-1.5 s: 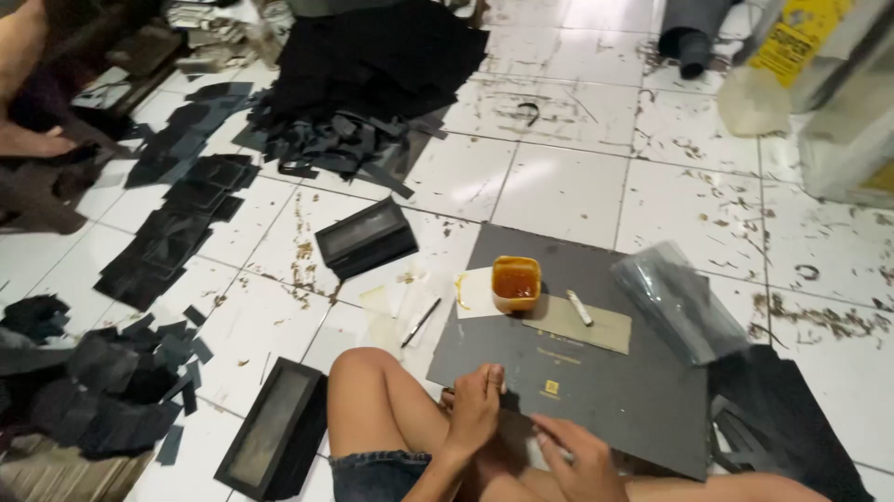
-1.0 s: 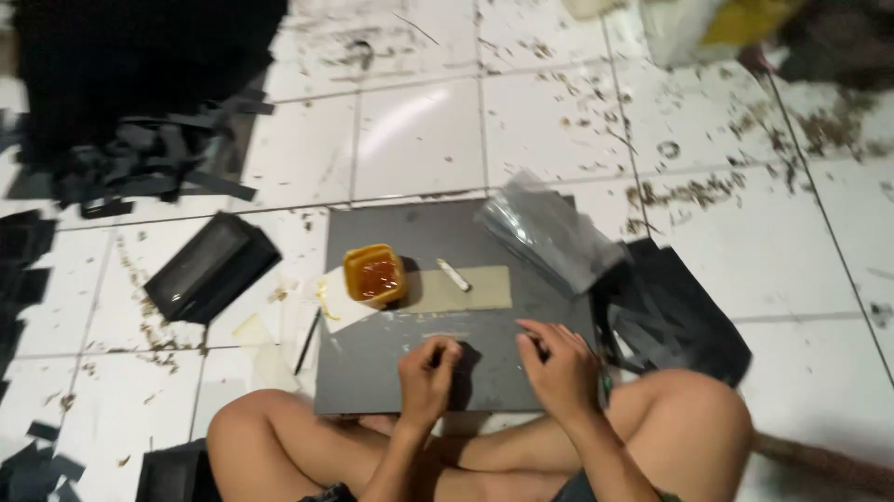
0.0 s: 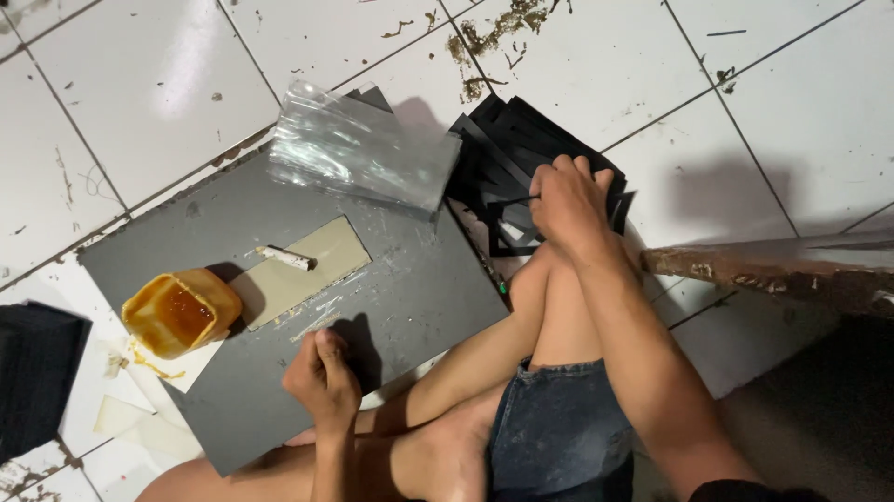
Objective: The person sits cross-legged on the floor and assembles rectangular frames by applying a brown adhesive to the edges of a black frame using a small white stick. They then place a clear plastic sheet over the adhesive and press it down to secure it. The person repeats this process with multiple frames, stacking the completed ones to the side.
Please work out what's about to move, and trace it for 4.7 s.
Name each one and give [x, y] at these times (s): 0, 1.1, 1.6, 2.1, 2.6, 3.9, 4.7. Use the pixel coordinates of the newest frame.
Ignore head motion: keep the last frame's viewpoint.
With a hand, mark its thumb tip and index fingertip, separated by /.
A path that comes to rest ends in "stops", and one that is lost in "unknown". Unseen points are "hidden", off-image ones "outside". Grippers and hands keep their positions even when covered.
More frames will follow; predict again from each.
black rectangular paper frame: [542, 202] [438, 279] [348, 342] [358, 330] [360, 327] [366, 328] [369, 322]
small white glue stick: [288, 258] [288, 258] [288, 258] [288, 258] [288, 258] [288, 258] [288, 234]
left hand: [324, 333]/[339, 349] [275, 476]/[278, 467] [300, 487]/[292, 471] [331, 423]/[318, 400] [299, 425]/[299, 405] [284, 370]/[269, 347] [286, 363]/[270, 338]
right hand: [540, 201]/[537, 199] [471, 285]/[453, 257] [408, 394]/[384, 354] [435, 339]/[420, 296] [432, 324]/[420, 292] [435, 312]/[421, 287] [302, 242]/[301, 229]

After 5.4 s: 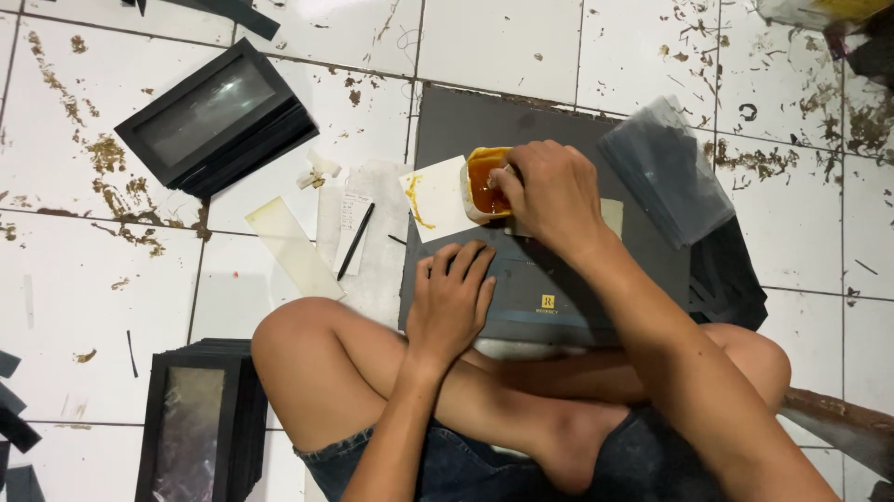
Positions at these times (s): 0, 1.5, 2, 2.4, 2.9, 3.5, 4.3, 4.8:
small white glue stick: [506, 176] [645, 276] [603, 265] [566, 259] [520, 259] [500, 260] [494, 313] [590, 273]
left hand: [494, 275]/[496, 249] [497, 276]/[501, 254] [494, 275]/[496, 254] [492, 277]/[492, 254] [489, 276]/[488, 253] [482, 252]/[476, 247] [492, 242]/[479, 241] [483, 266]/[483, 253]
right hand: [497, 173]/[511, 168] [663, 271]/[660, 272] [615, 256]/[613, 264] [579, 248]/[577, 257] [531, 248]/[531, 253] [506, 252]/[508, 252] [494, 303]/[499, 310] [603, 284]/[612, 270]

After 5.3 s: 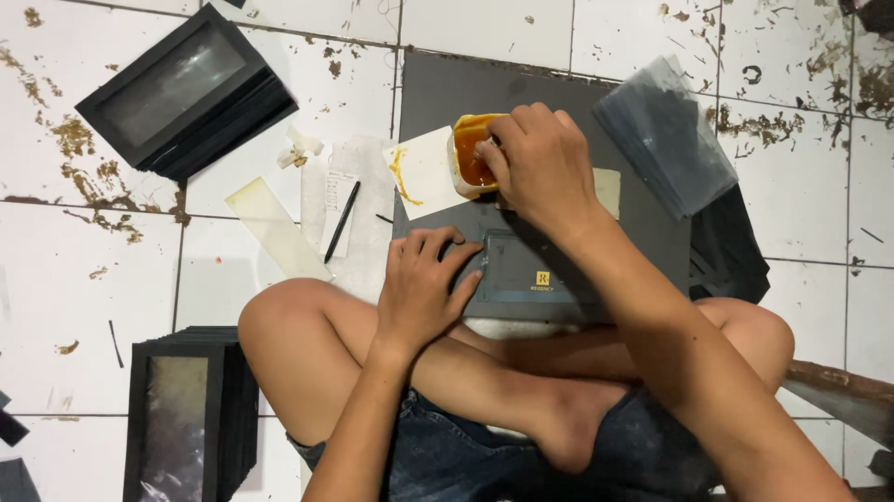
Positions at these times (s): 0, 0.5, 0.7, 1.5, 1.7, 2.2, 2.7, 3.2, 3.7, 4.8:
black rectangular paper frame: [549, 269] [549, 269] [549, 269] [549, 269] [549, 269] [549, 269] [549, 269] [549, 269] [549, 269] [585, 290]
small white glue stick: [487, 146] [534, 187] [547, 217] [630, 266] [623, 254] [617, 273] [615, 295] [612, 295] [600, 295] [650, 317]
left hand: [480, 274]/[480, 250] [483, 270]/[482, 246] [480, 270]/[483, 245] [605, 232]/[598, 227] [585, 235]/[582, 232] [583, 235]/[584, 232] [589, 224]/[586, 224] [471, 271]/[471, 254] [469, 295]/[468, 267] [473, 290]/[474, 268]
right hand: [480, 142]/[494, 135] [535, 184]/[537, 181] [567, 202]/[562, 209] [642, 265]/[643, 260] [629, 251]/[631, 246] [619, 264]/[623, 269] [621, 287]/[619, 289] [610, 303]/[614, 295] [600, 302]/[602, 297] [669, 321]/[669, 317]

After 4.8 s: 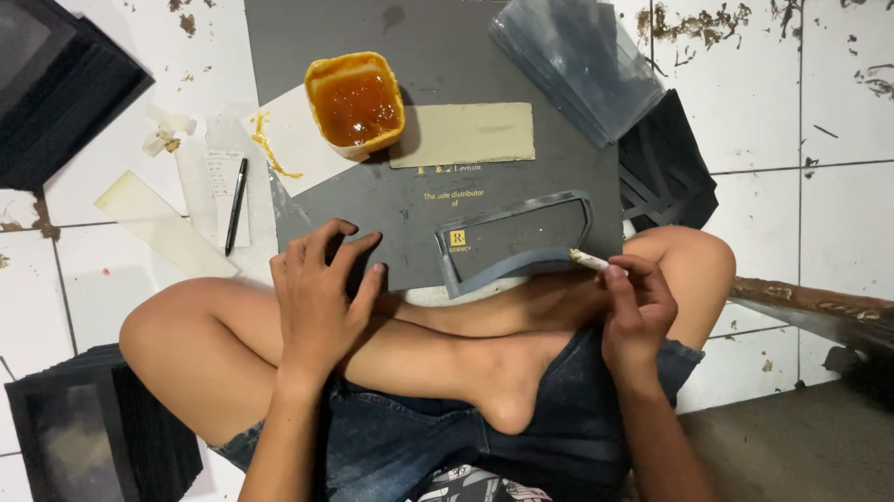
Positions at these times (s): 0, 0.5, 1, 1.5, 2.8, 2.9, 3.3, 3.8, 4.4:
black rectangular paper frame: [514, 244] [480, 235] [481, 238] [479, 236] [484, 241] [485, 236] [473, 210] stops
small white glue stick: [594, 262] [559, 260] [561, 259] [554, 263] [549, 263] [550, 260] [550, 248] [546, 247] [651, 229]
left hand: [383, 264]/[380, 240] [414, 294]/[390, 236] [426, 300]/[388, 231] [397, 238]/[392, 221] [392, 239]/[392, 231] [397, 233]/[396, 229] [385, 183]/[383, 181] [508, 276]/[513, 240] [428, 263]/[436, 236]
right hand: [613, 264]/[614, 259] [570, 271]/[574, 264] [568, 269]/[571, 264] [565, 273]/[570, 269] [558, 271]/[563, 271] [559, 271]/[564, 268] [557, 257]/[560, 254] [550, 258]/[555, 255] [684, 237]/[666, 233]

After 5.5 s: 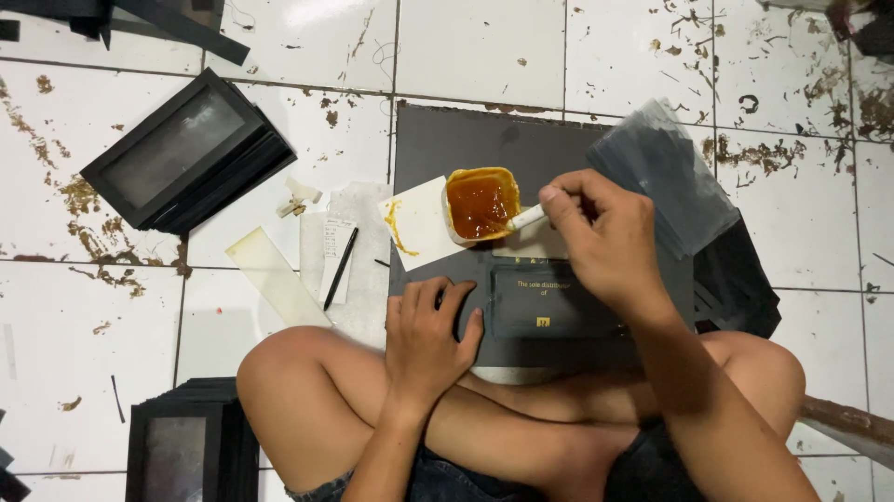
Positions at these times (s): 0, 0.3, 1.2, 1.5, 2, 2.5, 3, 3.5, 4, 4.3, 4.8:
small white glue stick: [528, 218] [532, 243] [635, 326] [614, 325] [580, 324] [545, 320] [528, 321] [501, 319] [560, 308] [660, 288] [643, 272]
left hand: [478, 306]/[474, 284] [477, 308]/[475, 285] [488, 328]/[488, 291] [486, 330]/[487, 290] [485, 327]/[486, 288] [485, 327]/[484, 287] [482, 325]/[482, 287] [474, 318]/[481, 285] [475, 318]/[481, 284] [484, 329]/[489, 288] [590, 340]/[599, 295]
right hand: [549, 195]/[545, 203] [553, 230]/[547, 228] [652, 319]/[651, 321] [629, 315]/[628, 320] [592, 316]/[592, 319] [556, 311]/[557, 311] [537, 312]/[536, 314] [506, 312]/[507, 312] [589, 301]/[582, 296] [673, 292]/[679, 285] [642, 272]/[637, 267]

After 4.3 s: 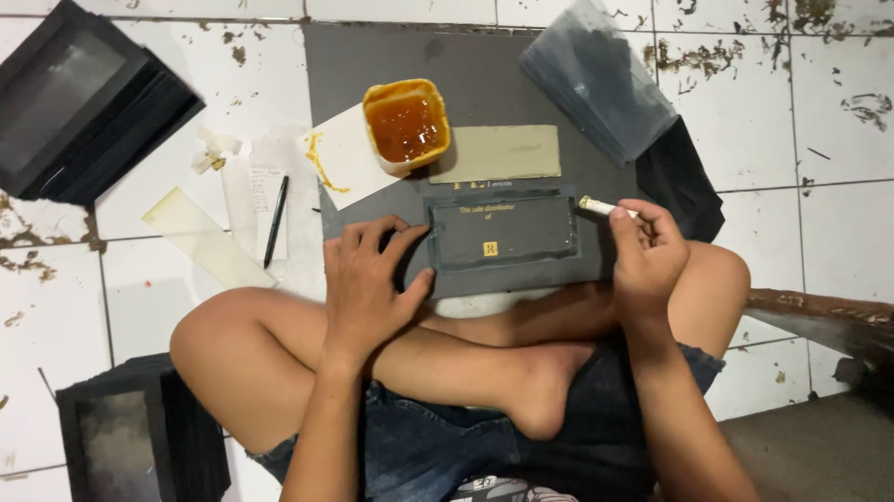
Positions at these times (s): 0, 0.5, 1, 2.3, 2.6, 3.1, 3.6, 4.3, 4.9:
small white glue stick: [603, 208] [581, 192] [583, 191] [536, 136] stops
clear plastic sheet: [598, 84] [598, 84] [598, 84] [598, 84] [598, 84] [598, 84] [574, 80] [618, 63] [519, 287]
left hand: [430, 274]/[428, 230] [539, 270]/[543, 222] [563, 273]/[545, 222] [405, 293]/[392, 267] [439, 288]/[433, 263] [622, 186]/[623, 162] [638, 155]/[629, 128] [663, 102]/[644, 92] [418, 314]/[428, 307]
right hand: [617, 211]/[623, 203] [584, 193]/[579, 189] [587, 191]/[585, 191] [534, 158]/[544, 142] [619, 155]/[633, 139] [613, 151]/[650, 118] [644, 153]/[637, 139] [678, 148]/[656, 118] [645, 301]/[616, 274]

